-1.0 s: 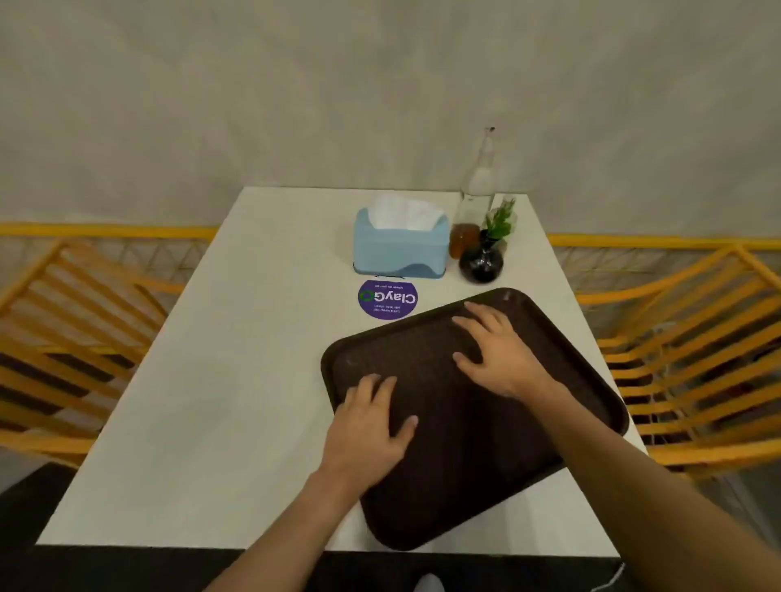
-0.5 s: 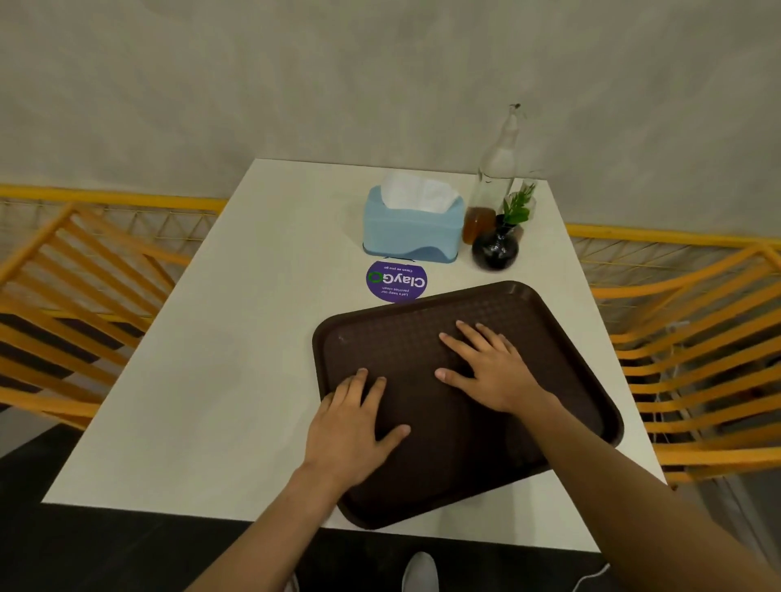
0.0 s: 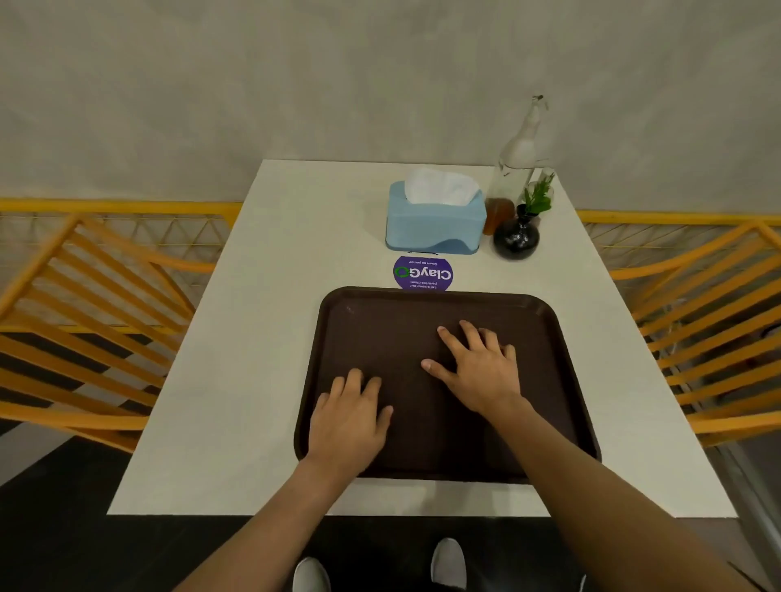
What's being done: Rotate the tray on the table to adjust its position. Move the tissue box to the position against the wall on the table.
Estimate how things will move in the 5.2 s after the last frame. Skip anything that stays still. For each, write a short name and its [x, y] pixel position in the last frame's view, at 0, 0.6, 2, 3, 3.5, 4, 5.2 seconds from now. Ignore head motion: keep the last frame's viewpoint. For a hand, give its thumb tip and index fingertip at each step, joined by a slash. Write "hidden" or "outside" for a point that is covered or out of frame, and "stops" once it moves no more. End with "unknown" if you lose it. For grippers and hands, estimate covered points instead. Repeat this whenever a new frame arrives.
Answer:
dark brown tray: [444, 378] [353, 384] [282, 333] [286, 329] [286, 331] [281, 334] [295, 306]
left hand: [392, 401]/[377, 373] [329, 400]/[304, 344] [239, 323]/[216, 291] [240, 318]/[212, 284] [240, 319]/[212, 285] [237, 310]/[214, 276] [421, 230]/[400, 209]
right hand: [426, 359]/[443, 326] [416, 342]/[422, 304] [361, 336]/[381, 308] [356, 332]/[387, 303] [356, 333]/[387, 304] [359, 321]/[393, 299] [459, 236]/[476, 215]

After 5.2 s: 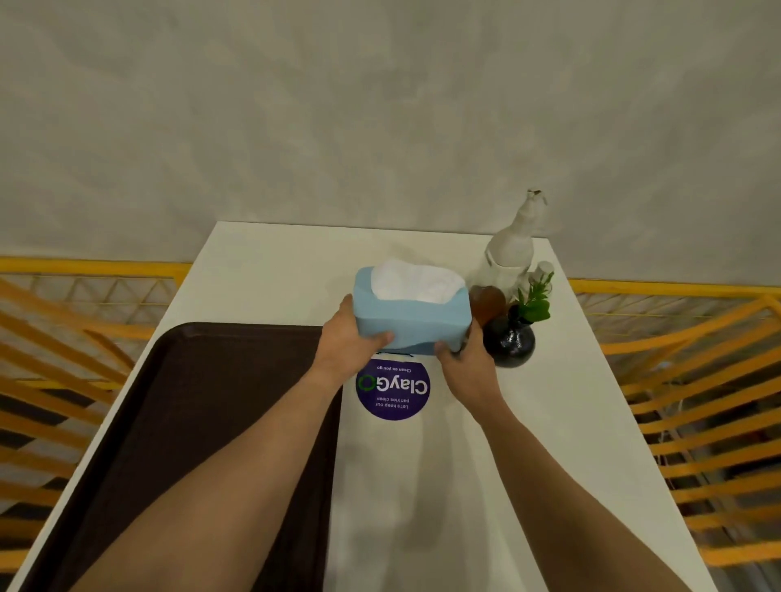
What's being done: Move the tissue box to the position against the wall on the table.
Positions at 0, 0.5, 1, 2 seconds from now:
light blue tissue box: [412, 310] [400, 289] [302, 252] [234, 227]
left hand: [391, 334]/[366, 304] [374, 307]/[353, 274] [276, 270]/[253, 237] [216, 247]/[195, 216]
right hand: [438, 342]/[459, 314] [431, 320]/[447, 301] [337, 276]/[360, 258] [262, 246]/[281, 232]

